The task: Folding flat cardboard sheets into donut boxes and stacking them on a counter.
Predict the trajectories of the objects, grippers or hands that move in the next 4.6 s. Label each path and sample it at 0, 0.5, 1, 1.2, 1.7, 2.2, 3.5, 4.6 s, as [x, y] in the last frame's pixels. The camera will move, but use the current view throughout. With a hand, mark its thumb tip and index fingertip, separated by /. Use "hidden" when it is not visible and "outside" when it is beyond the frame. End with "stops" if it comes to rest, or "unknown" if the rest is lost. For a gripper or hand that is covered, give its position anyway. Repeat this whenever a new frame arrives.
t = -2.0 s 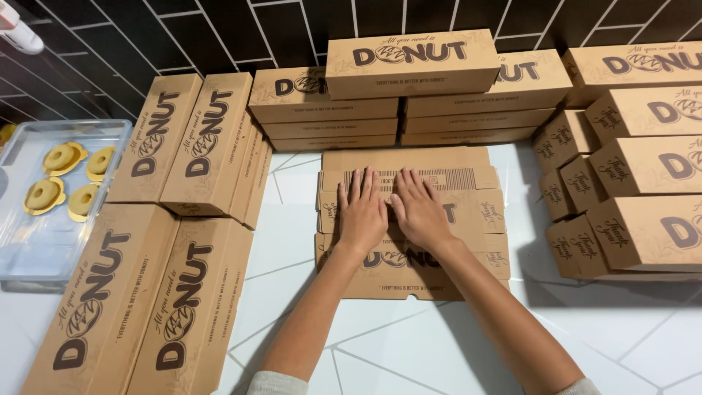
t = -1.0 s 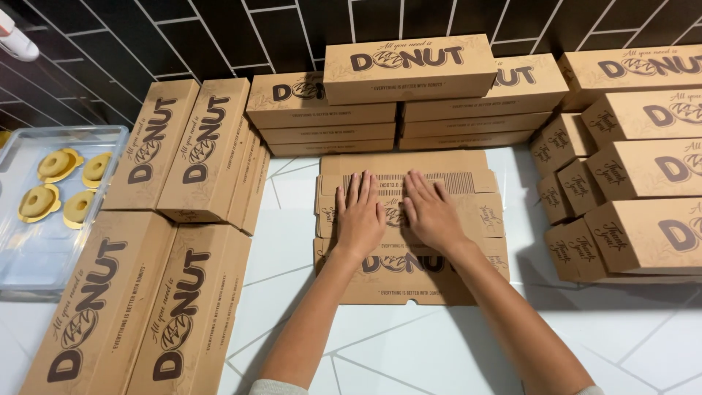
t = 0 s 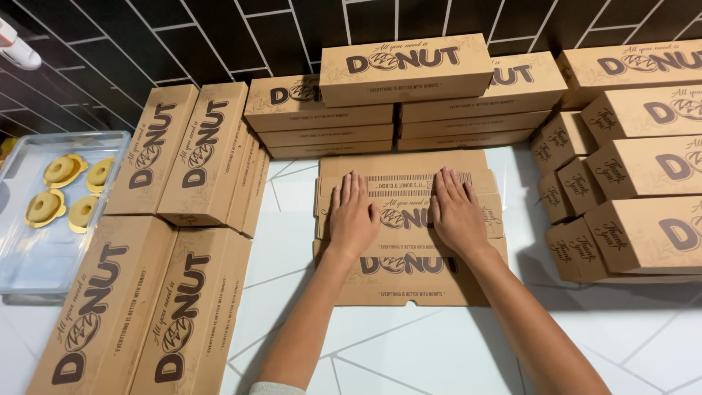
left hand: [374, 207]/[362, 179] [379, 208]/[382, 182] [379, 208]/[377, 181] [380, 209]/[377, 181] [380, 208]/[378, 180] [390, 213]/[386, 185] [381, 203]/[356, 177] [386, 210]/[387, 184]
right hand: [432, 198]/[436, 174] [386, 205]/[385, 180] [402, 202]/[407, 178] [435, 192]/[447, 172] [430, 190]/[443, 169] [430, 195]/[440, 172] [430, 196]/[440, 172] [398, 205]/[397, 181]

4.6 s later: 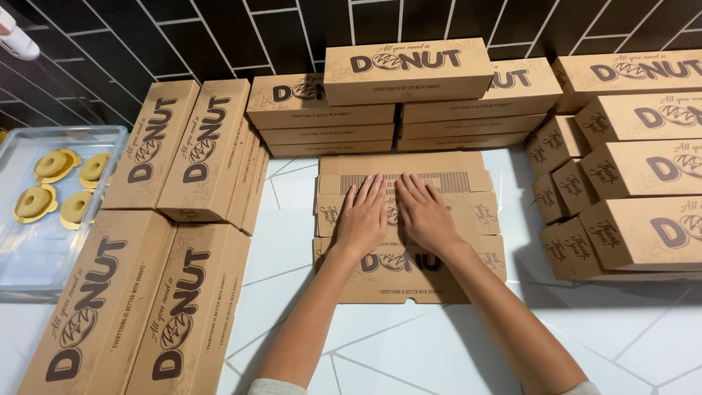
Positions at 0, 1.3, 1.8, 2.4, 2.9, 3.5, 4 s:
left hand: [385, 209]/[387, 183] [386, 209]/[386, 183] [386, 209]/[386, 181] [379, 204]/[365, 179] [392, 208]/[379, 184] stops
right hand: [397, 204]/[396, 181] [407, 203]/[414, 179] [400, 201]/[404, 176] [409, 201]/[413, 176] [409, 201]/[413, 177] [397, 203]/[397, 178] [413, 196]/[417, 173]

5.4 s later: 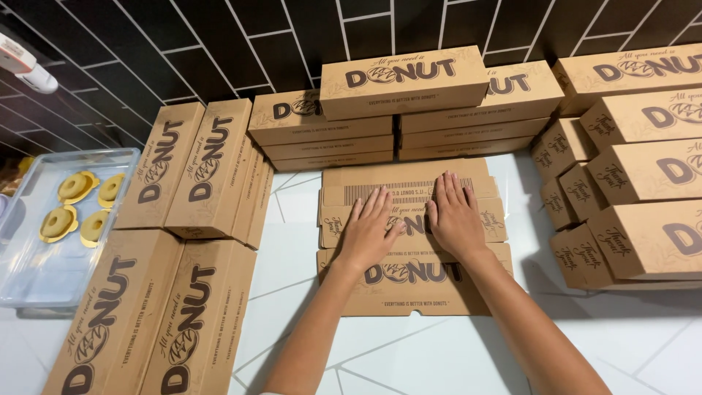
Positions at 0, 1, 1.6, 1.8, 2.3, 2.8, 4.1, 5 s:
left hand: [404, 222]/[391, 196] [383, 219]/[384, 191] [382, 217]/[383, 190] [382, 217]/[383, 190] [381, 218]/[383, 191] [384, 219]/[381, 192] [374, 214]/[375, 188] [376, 214]/[374, 187]
right hand: [428, 202]/[438, 179] [415, 205]/[422, 181] [391, 210]/[392, 187] [409, 205]/[412, 182] [425, 204]/[433, 181] [440, 202]/[448, 179] [380, 212]/[380, 189] [402, 204]/[409, 181]

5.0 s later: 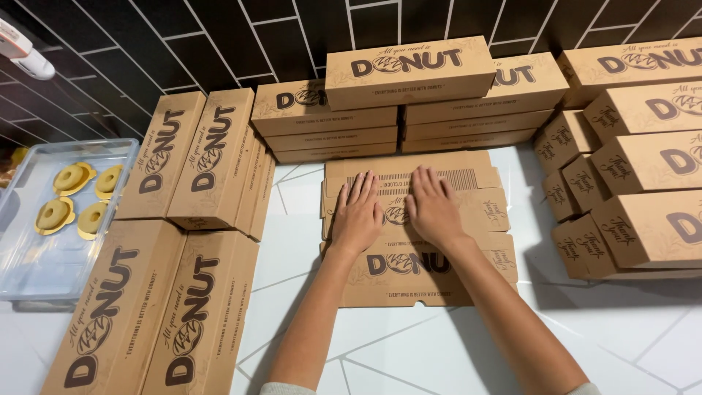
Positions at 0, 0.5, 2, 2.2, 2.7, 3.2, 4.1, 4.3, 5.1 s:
left hand: [379, 205]/[377, 178] [392, 209]/[383, 183] [378, 205]/[374, 178] [378, 205]/[374, 179] [378, 205]/[373, 179] [406, 214]/[397, 187] [378, 204]/[370, 178] stops
right hand: [406, 195]/[412, 173] [443, 189]/[452, 168] [394, 202]/[395, 179] [404, 202]/[403, 178] [397, 203]/[399, 180] [442, 193]/[450, 170] [390, 197]/[391, 176] [385, 207]/[380, 182] [441, 188]/[449, 167]

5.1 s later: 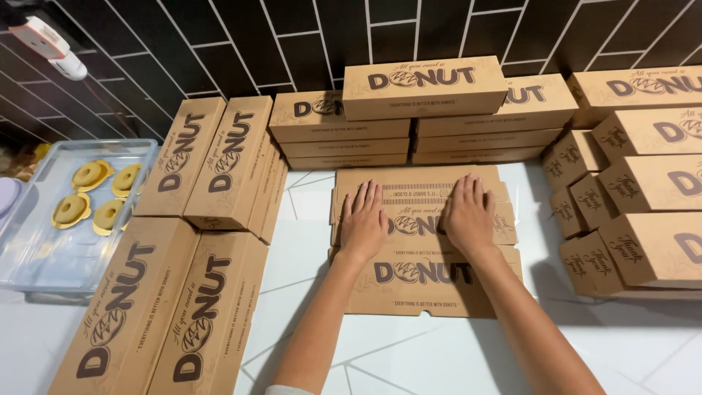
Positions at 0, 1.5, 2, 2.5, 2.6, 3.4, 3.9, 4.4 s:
left hand: [384, 211]/[380, 187] [412, 220]/[399, 195] [389, 212]/[382, 186] stops
right hand: [450, 200]/[458, 180] [453, 204]/[462, 183] [421, 206]/[427, 185] [419, 203]/[428, 183] [394, 208]/[397, 186] [430, 201]/[435, 180] stops

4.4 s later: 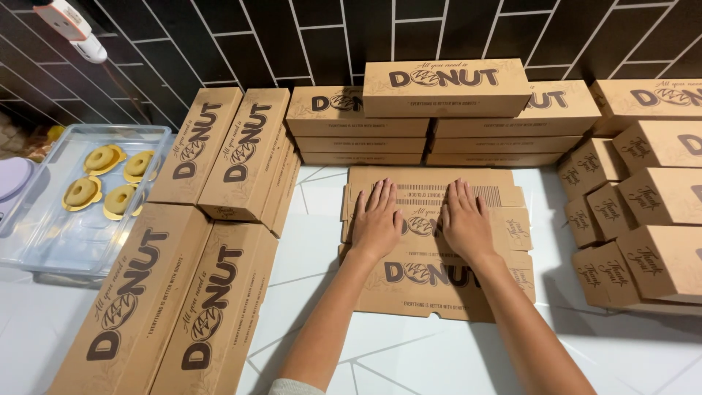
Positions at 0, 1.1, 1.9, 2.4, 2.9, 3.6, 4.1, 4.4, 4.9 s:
left hand: [401, 211]/[395, 187] [400, 213]/[391, 188] [405, 214]/[395, 187] [403, 214]/[394, 187] [359, 199]/[341, 194] [354, 215]/[340, 214] [350, 203]/[338, 207] [352, 203]/[340, 207] [347, 192]/[343, 183]
right hand: [443, 208]/[450, 185] [467, 208]/[475, 186] [467, 208]/[476, 186] [467, 208]/[477, 186] [456, 232]/[461, 203] [502, 213]/[529, 192] [504, 210]/[518, 186] [447, 271]/[452, 214] [458, 252]/[440, 209]

